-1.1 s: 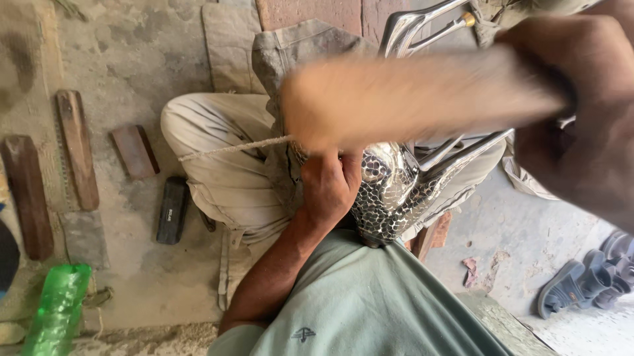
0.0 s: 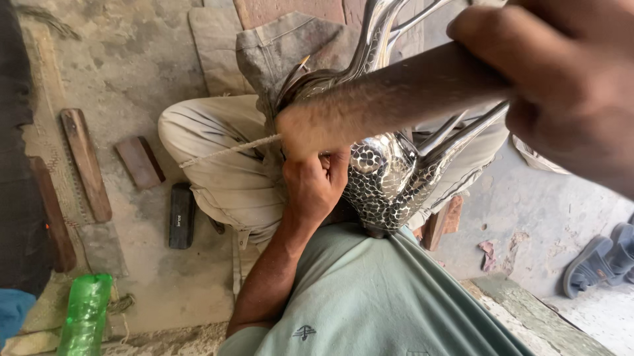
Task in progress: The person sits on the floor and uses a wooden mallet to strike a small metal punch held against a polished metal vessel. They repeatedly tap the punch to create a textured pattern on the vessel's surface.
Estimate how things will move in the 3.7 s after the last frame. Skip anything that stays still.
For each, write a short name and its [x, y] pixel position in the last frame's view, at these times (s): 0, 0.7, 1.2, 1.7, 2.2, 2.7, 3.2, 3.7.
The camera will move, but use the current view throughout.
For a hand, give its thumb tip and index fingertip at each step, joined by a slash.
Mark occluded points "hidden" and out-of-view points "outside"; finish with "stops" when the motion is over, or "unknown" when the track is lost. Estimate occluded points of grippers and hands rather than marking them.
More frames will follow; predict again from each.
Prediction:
wooden mallet stick: [416, 91] [437, 71] [392, 84] [400, 105] [335, 138] [319, 119] [304, 140] [283, 116]
left hand: [348, 141]/[336, 128] [350, 149]/[333, 144] [342, 151]/[331, 137] [343, 153]/[337, 144] [342, 159]/[338, 152] [339, 159]/[333, 161] [342, 160]/[332, 157] [334, 163]/[333, 164]
right hand: [499, 68]/[467, 31] [484, 56]/[462, 37] [465, 69]/[452, 44] [415, 86]/[406, 70] [401, 87]/[390, 75] [415, 102]/[405, 75] [388, 108]/[386, 72] [384, 91]/[382, 63]

